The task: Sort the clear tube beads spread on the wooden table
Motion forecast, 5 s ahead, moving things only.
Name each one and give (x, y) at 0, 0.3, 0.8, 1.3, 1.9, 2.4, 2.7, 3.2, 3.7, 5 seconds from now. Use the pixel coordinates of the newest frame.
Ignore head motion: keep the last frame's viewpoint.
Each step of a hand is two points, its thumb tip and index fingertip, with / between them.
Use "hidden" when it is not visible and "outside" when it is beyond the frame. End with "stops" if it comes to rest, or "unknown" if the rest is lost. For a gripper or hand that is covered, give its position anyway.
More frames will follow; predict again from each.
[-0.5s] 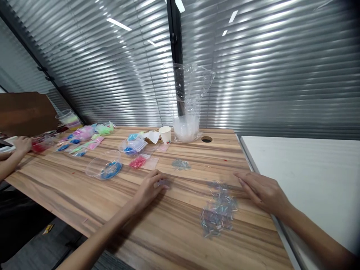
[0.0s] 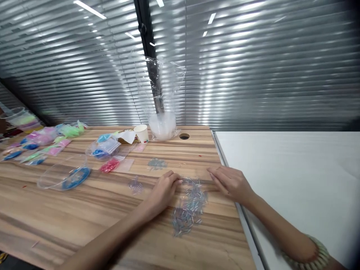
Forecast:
clear purple tube bead: hidden hidden hidden (186, 188) (178, 187) (150, 187) (144, 183) hidden hidden hidden
left hand: (180, 180)/(182, 185) (179, 189)/(180, 186) (183, 189)/(185, 183) (186, 189)/(188, 188) (174, 187)/(177, 188) (149, 188)/(151, 188) (144, 185)/(147, 180) (160, 200)/(163, 191) (179, 197)/(177, 195) (185, 183)/(189, 168)
right hand: (214, 174)/(206, 172) (212, 174)/(205, 172) (212, 173)/(205, 172) (212, 173)/(205, 172) (209, 179)/(202, 177) (208, 181)/(202, 180) (209, 182)/(202, 180) (210, 180)/(203, 179) (210, 180)/(203, 180) (208, 178)/(201, 176)

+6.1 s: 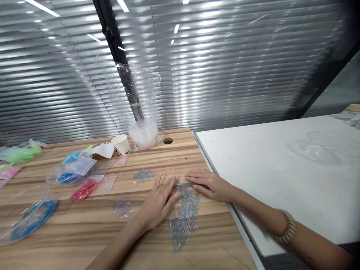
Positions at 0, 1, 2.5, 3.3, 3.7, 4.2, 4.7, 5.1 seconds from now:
left hand: (177, 196)/(179, 177) (143, 202)/(139, 177) (161, 201)/(165, 181) (161, 205)/(169, 190) stops
right hand: (195, 187)/(184, 180) (167, 200)/(155, 188) (193, 174)/(191, 182) (189, 188)/(183, 188) (190, 184)/(185, 187) (191, 183)/(185, 184) (190, 189)/(184, 184) (190, 186)/(185, 186)

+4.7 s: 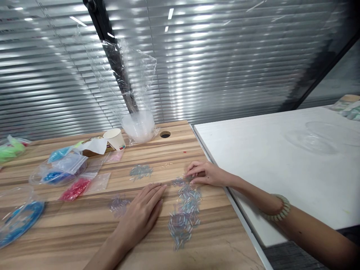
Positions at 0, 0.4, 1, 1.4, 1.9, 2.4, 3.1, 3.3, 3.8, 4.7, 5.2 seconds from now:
clear blue tube bead: (190, 181) (189, 180) (191, 173) (179, 170) (149, 185) (136, 179) hidden hidden hidden hidden hidden
left hand: (160, 203)/(169, 187) (161, 203)/(168, 188) (161, 205)/(169, 191) (159, 208)/(169, 195) (158, 211)/(168, 198) (159, 210)/(168, 196) (164, 205)/(168, 182) (175, 200)/(179, 177) (178, 194)/(180, 175) (178, 196)/(183, 179) (178, 196)/(184, 181)
right hand: (191, 184)/(184, 179) (190, 181)/(185, 181) (191, 173)/(191, 176) (179, 171)/(182, 172) (149, 185)/(151, 187) (138, 178)/(136, 182) (185, 173)/(177, 172) (187, 171)/(179, 173) (184, 172)/(179, 175) (182, 175)/(181, 178) (182, 174)/(181, 178)

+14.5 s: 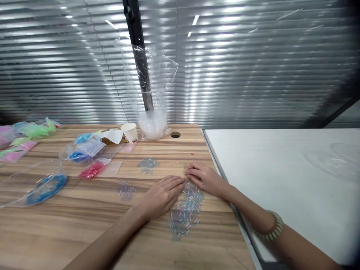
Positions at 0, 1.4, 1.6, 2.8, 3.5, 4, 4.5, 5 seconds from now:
right hand: (189, 175)/(186, 178) (189, 176)/(185, 179) (188, 176)/(184, 178) (191, 175)/(185, 176) (191, 174)/(185, 174) (192, 177)/(185, 176) (188, 179)/(183, 179) (199, 166)/(194, 167)

